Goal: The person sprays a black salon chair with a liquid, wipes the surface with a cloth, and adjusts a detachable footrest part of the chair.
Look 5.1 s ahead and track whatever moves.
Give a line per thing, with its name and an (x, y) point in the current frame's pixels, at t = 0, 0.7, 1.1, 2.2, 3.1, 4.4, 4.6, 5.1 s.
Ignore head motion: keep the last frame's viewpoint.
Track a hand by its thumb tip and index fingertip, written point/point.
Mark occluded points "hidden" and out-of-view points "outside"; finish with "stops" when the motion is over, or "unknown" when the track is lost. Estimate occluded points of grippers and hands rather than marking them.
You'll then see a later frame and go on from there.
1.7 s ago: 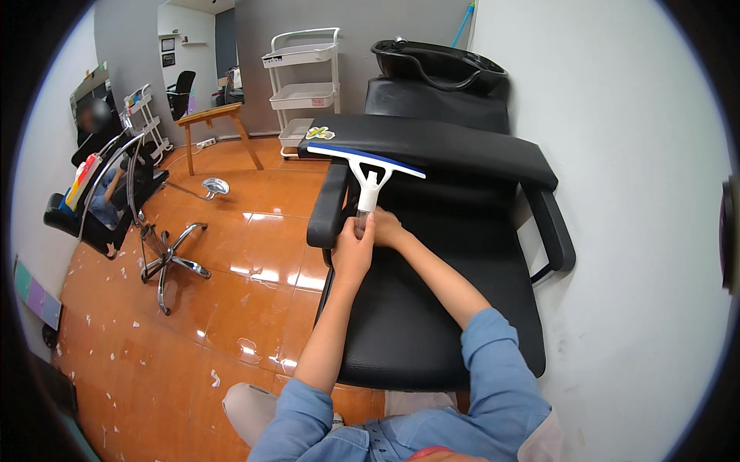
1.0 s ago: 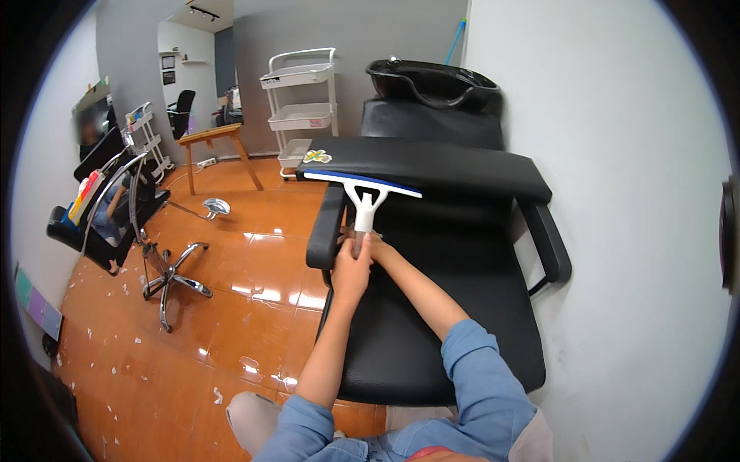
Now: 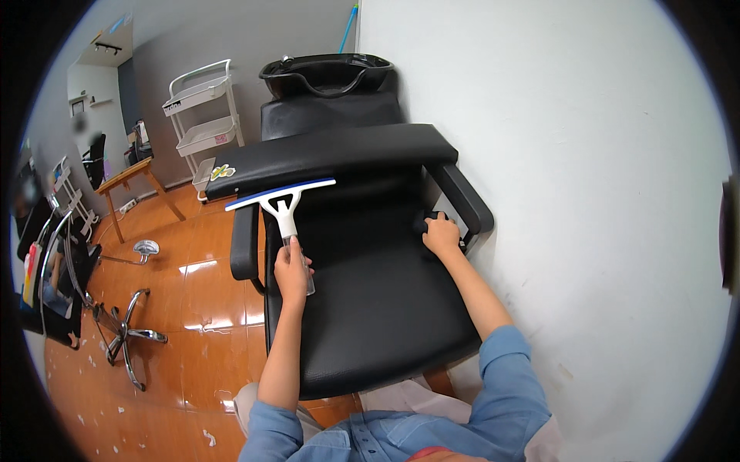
white and blue spray squeegee: (286, 223) (305, 220) (306, 220) (383, 244) (478, 264) (338, 285) (344, 287) (460, 276)
black cloth: (428, 224) (386, 208) (290, 235) (358, 261) (299, 305) (228, 339) (237, 336) (287, 320)
left hand: (293, 237)/(303, 252) (311, 236)/(313, 254) (311, 237)/(315, 255) (393, 283)/(385, 259) (279, 299)/(289, 270) (199, 343)/(210, 309) (208, 338)/(220, 305) (263, 315)/(281, 287)
right hand: (427, 235)/(427, 221) (377, 217)/(382, 211) (290, 238)/(294, 230) (364, 266)/(403, 225) (476, 276)/(481, 241) (344, 300)/(333, 262) (350, 305)/(337, 264) (455, 291)/(463, 251)

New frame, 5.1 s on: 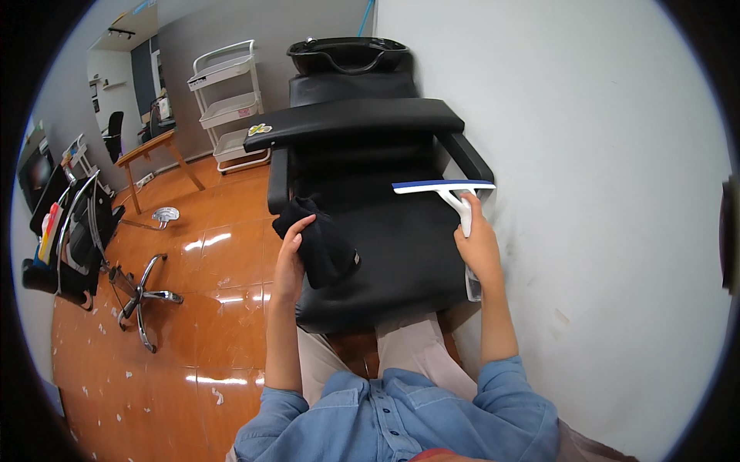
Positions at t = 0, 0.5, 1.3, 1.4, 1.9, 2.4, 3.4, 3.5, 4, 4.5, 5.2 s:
white and blue spray squeegee: (465, 216) (418, 202) (401, 197) (408, 199) (410, 171) (358, 177) (341, 184) (343, 185) (338, 185) (342, 183) (317, 204)
black cloth: (317, 243) (383, 241) (395, 272) (398, 272) (428, 200) (456, 221) (452, 220) (450, 212) (390, 211) (426, 193) (414, 200)
left hand: (297, 235)/(313, 216) (382, 243)/(384, 221) (415, 245)/(418, 231) (418, 242)/(420, 229) (419, 205)/(421, 206) (368, 207)/(368, 205) (355, 211)/(355, 213) (356, 212)/(356, 214) (352, 210)/(350, 213) (355, 208)/(353, 213) (328, 234)/(325, 235)
right hand: (461, 229)/(467, 194) (407, 210)/(426, 171) (394, 209)/(421, 176) (407, 208)/(431, 182) (418, 210)/(438, 189) (441, 224)/(450, 198) (446, 231)/(448, 209) (443, 220)/(445, 201) (393, 222)/(388, 203) (411, 200)/(415, 184) (411, 210)/(413, 192)

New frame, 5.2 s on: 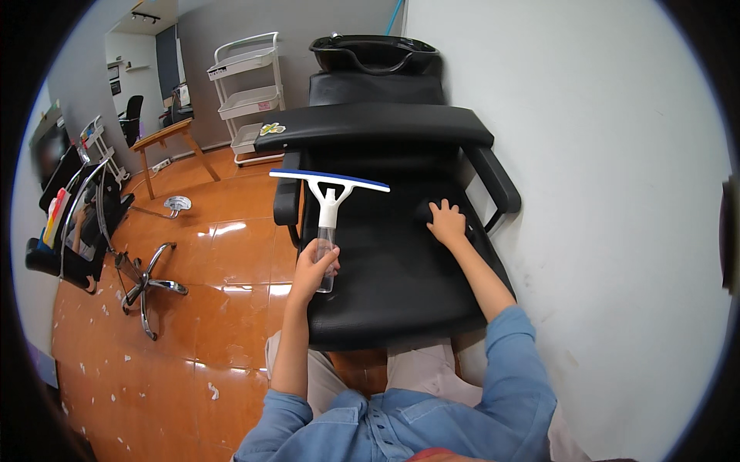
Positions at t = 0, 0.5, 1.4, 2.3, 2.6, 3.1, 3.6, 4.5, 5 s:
white and blue spray squeegee: (328, 215) (317, 214) (245, 249) (248, 247) (249, 247) (245, 259) (258, 256) (315, 246) (364, 238)
black cloth: (432, 215) (373, 248) (340, 249) (316, 244) (322, 209) (322, 257) (362, 266) (388, 263) (491, 260)
left hand: (338, 248)/(334, 249) (320, 243)/(325, 247) (264, 270)/(271, 264) unknown
right hand: (428, 226)/(432, 206) (372, 260)/(363, 238) (352, 260)/(330, 248) (327, 251)/(309, 241) (319, 217)/(309, 202) (332, 270)/(316, 256) (375, 275)/(356, 266) (396, 278)/(383, 266) (485, 271)/(480, 255)

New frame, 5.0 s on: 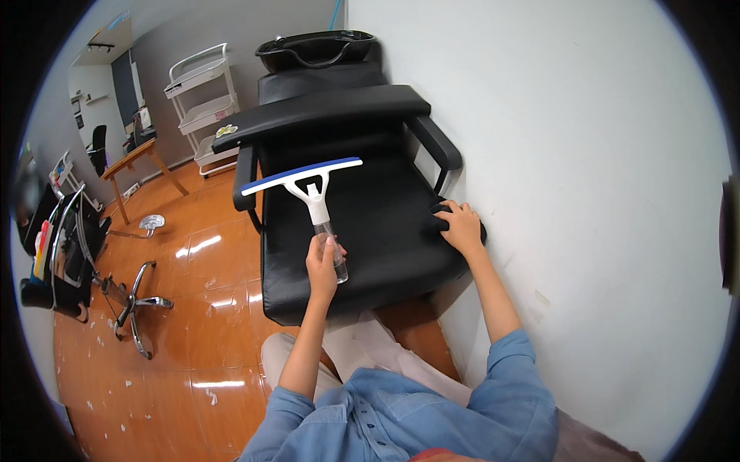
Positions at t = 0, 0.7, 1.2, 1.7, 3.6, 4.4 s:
white and blue spray squeegee: (318, 210) (316, 213) (235, 285) (217, 304) (412, 350) (300, 363)
black cloth: (449, 219) (439, 209) (349, 243) (244, 299) (315, 358) (283, 373)
left hand: (330, 236)/(335, 237) (330, 239)/(334, 236) (251, 310)/(261, 302) (248, 336)/(242, 317) (307, 357)/(315, 346) (294, 388)/(286, 351)
right hand: (445, 231)/(437, 216) (429, 218)/(426, 202) (339, 250)/(335, 234) (249, 314)/(239, 289) (422, 336)/(406, 349) (297, 346)/(295, 364)

